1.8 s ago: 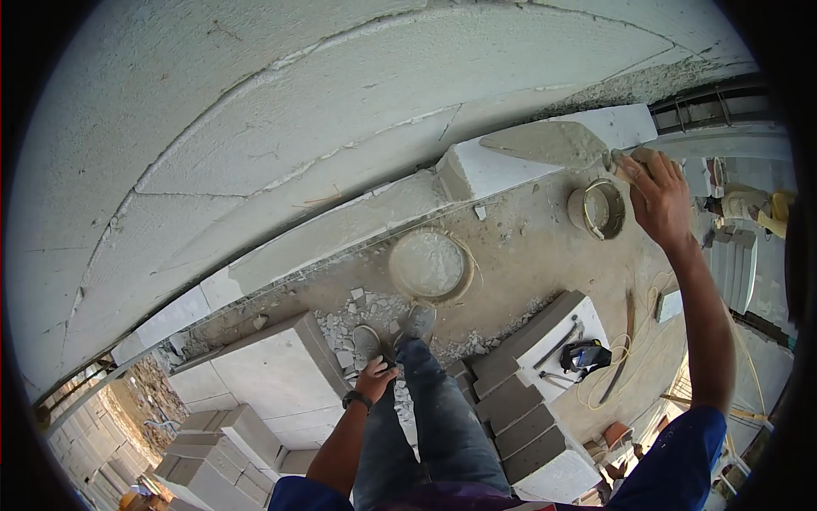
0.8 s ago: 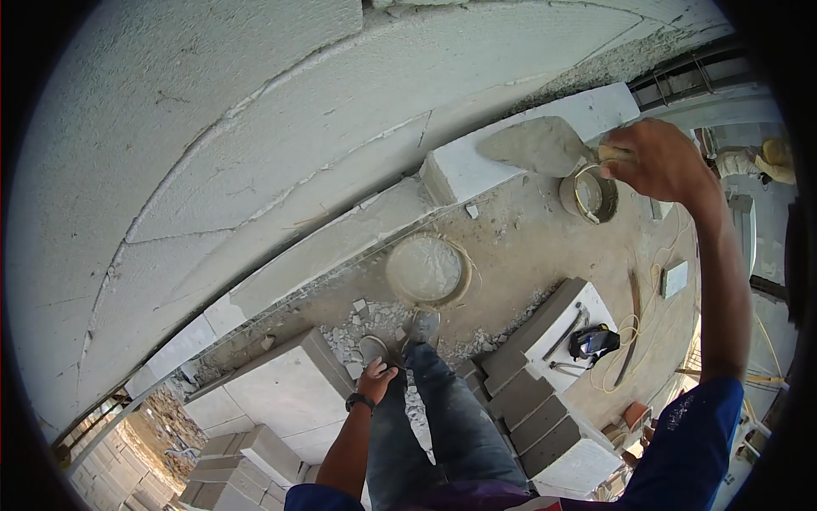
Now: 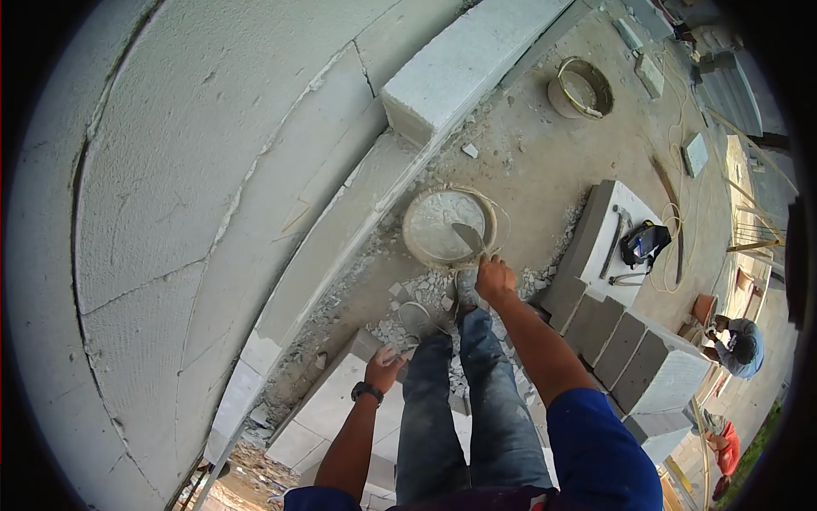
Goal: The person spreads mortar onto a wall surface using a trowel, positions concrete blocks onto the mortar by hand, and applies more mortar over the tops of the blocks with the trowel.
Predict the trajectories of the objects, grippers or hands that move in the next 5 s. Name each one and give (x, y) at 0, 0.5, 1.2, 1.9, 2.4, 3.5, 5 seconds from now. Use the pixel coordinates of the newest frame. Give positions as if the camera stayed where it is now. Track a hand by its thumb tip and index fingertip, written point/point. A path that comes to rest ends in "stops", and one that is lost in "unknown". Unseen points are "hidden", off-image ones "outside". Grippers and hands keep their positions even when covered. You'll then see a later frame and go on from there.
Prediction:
steel trowel with wooden handle: (477, 247) (454, 210) (455, 179) (432, 171) (463, 171) (455, 173) (475, 197)
left hand: (405, 357)/(389, 345) (388, 374)/(373, 360) (392, 375)/(377, 362) (401, 369)/(387, 355) stops
right hand: (485, 272)/(488, 259) (460, 268)/(470, 240) (461, 237)/(470, 213) (437, 237)/(447, 208) (458, 249)/(470, 220) (458, 228)/(464, 203) (485, 255)/(488, 227)

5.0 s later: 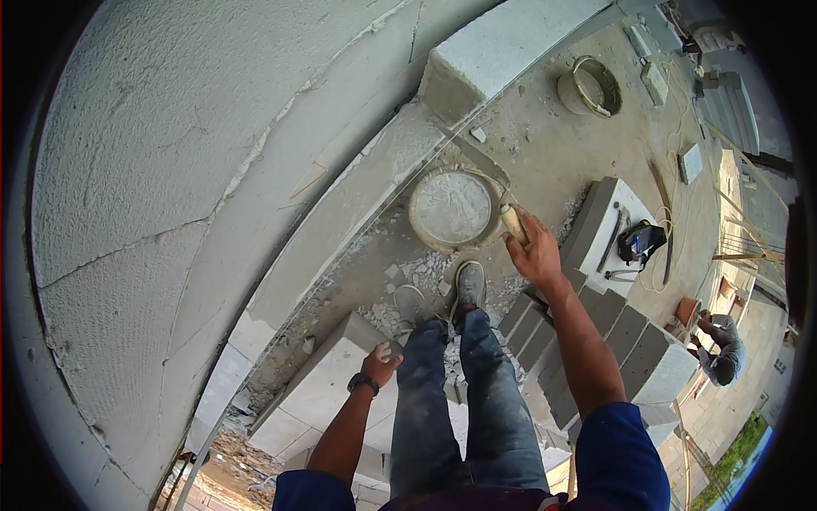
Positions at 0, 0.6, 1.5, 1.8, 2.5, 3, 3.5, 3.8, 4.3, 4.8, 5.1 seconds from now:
steel trowel with wooden handle: (492, 179) (510, 211) (455, 236) stops
long light-grey concrete block: (655, 424) (655, 424) (655, 424) (655, 424) (635, 433) (612, 448) (672, 449) (676, 446) (677, 454) (682, 434) (682, 455)
left hand: (401, 357)/(385, 343) (400, 355)/(384, 340) (455, 359)/(443, 352) (550, 382)/(555, 347) (628, 437)/(610, 411) (596, 422)/(576, 408) (708, 387)/(683, 385) (712, 370)/(689, 358) (663, 455)/(705, 418) (666, 441)/(702, 408) (645, 468)/(694, 428)
right hand: (511, 237)/(515, 209) (525, 268)/(531, 242) (574, 377)/(575, 359) (703, 393)/(709, 382) (665, 435)/(657, 444) (635, 462)/(622, 474) (669, 457)/(658, 461) (680, 449)/(672, 449) (658, 468)/(683, 441) (647, 470)/(679, 445) (676, 470)/(705, 441)

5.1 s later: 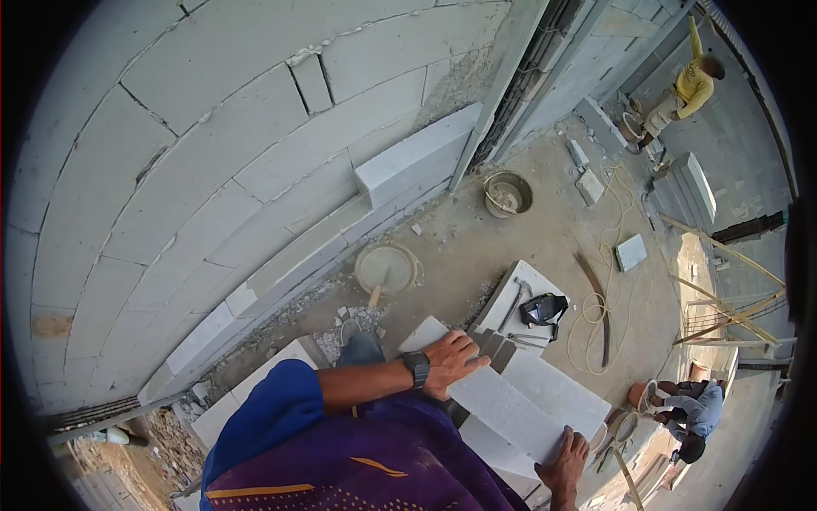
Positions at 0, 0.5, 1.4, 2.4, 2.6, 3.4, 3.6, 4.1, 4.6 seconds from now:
long light-grey concrete block: (495, 399) (322, 292) (272, 229) (296, 233) (301, 231) (306, 231) (305, 230) (307, 230) (306, 244)
left hand: (447, 394)/(485, 358) (255, 330)/(243, 278) (219, 286)/(203, 250) (249, 276)/(238, 245) (252, 274)/(241, 243) (258, 275)/(246, 244) (259, 276)/(246, 244) (261, 277)/(248, 245) (237, 284)/(220, 268)
right hand: (540, 463)/(569, 429) (414, 295)/(390, 245) (300, 212)/(279, 188) (317, 203)/(310, 196) (320, 204)/(311, 197) (323, 203)/(315, 197) (323, 203)/(315, 197) (324, 205)/(316, 196) (349, 208)/(378, 205)

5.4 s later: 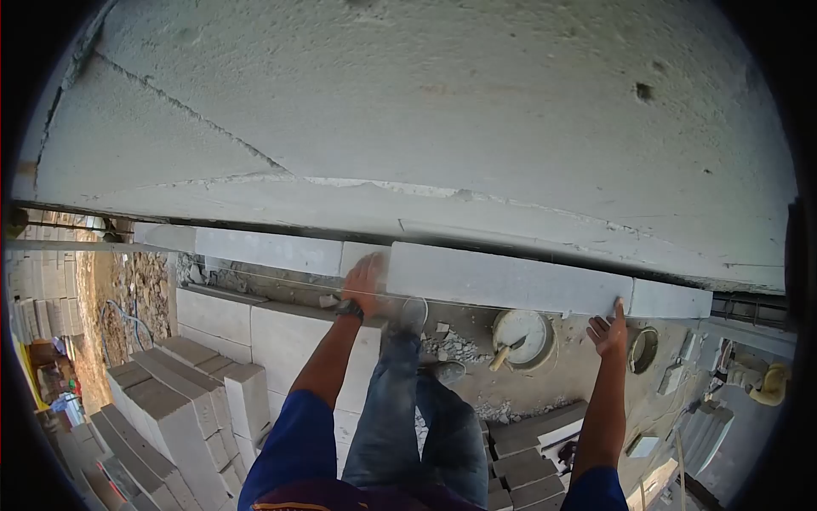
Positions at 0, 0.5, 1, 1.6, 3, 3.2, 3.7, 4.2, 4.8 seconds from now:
left hand: (388, 297)/(376, 254) (400, 285)/(395, 244) (404, 283)/(394, 247) (396, 279)/(390, 244) (390, 279)/(387, 263) stops

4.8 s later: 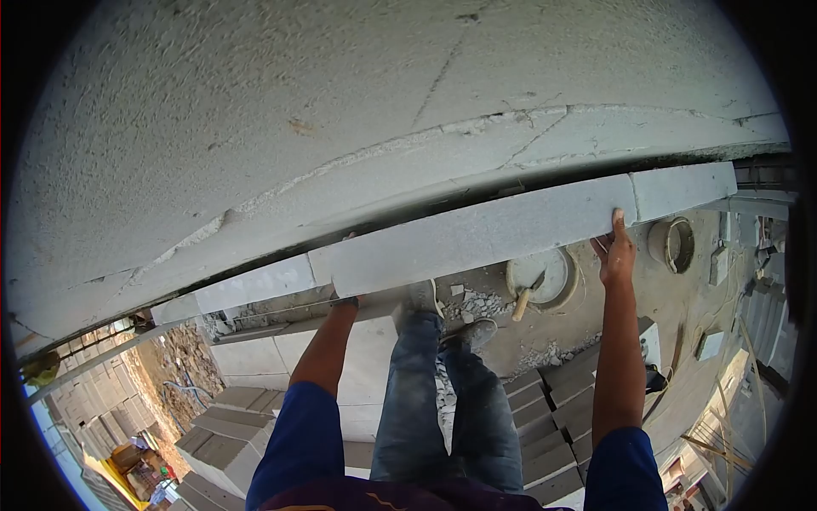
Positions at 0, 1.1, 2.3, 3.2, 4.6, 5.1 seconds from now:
long light-grey concrete block: (485, 234) (484, 234) (492, 222) stops
left hand: (370, 269)/(362, 254) (372, 275)/(363, 260) (374, 280)/(361, 257) (378, 279)/(363, 259) (355, 289)/(343, 268) (353, 295)/(347, 270)

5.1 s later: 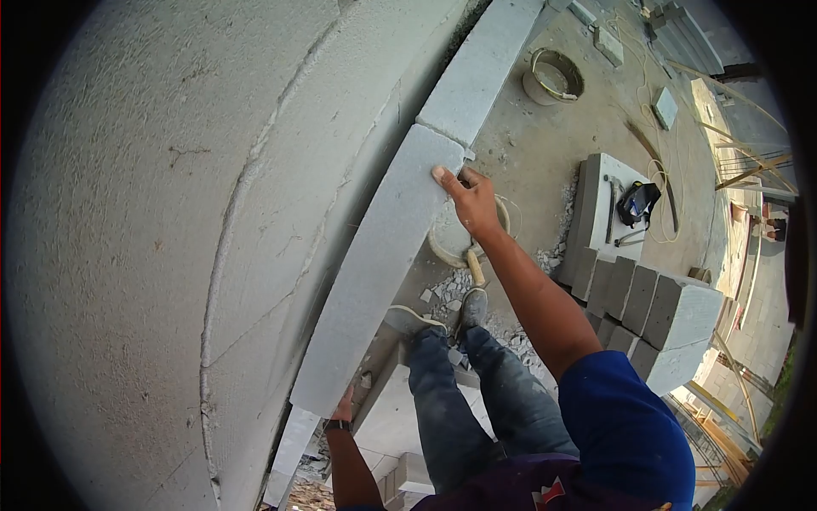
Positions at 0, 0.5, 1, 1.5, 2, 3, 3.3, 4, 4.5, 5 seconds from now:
long light-grey concrete block: (373, 262) (366, 269) (364, 270) (371, 264) (351, 311) (326, 375) (314, 410) (326, 388) (335, 380) (336, 377)
left hand: (351, 388)/(332, 375) (342, 383)/(331, 371) (323, 380)/(322, 369) (313, 382)/(314, 371) (315, 380)/(311, 375) (318, 391)/(314, 374) (322, 386)/(315, 373) (318, 386)/(319, 366) (319, 388)/(326, 367) (332, 393)/(339, 359)
right hand: (437, 172)/(445, 184) (398, 245)/(413, 188) (376, 282)/(379, 225) (371, 378)/(340, 337) (362, 418)/(315, 378) (345, 415)/(307, 391) (323, 458)/(285, 442) (341, 424)/(300, 415) (339, 423)/(303, 413) (338, 419)/(305, 409)

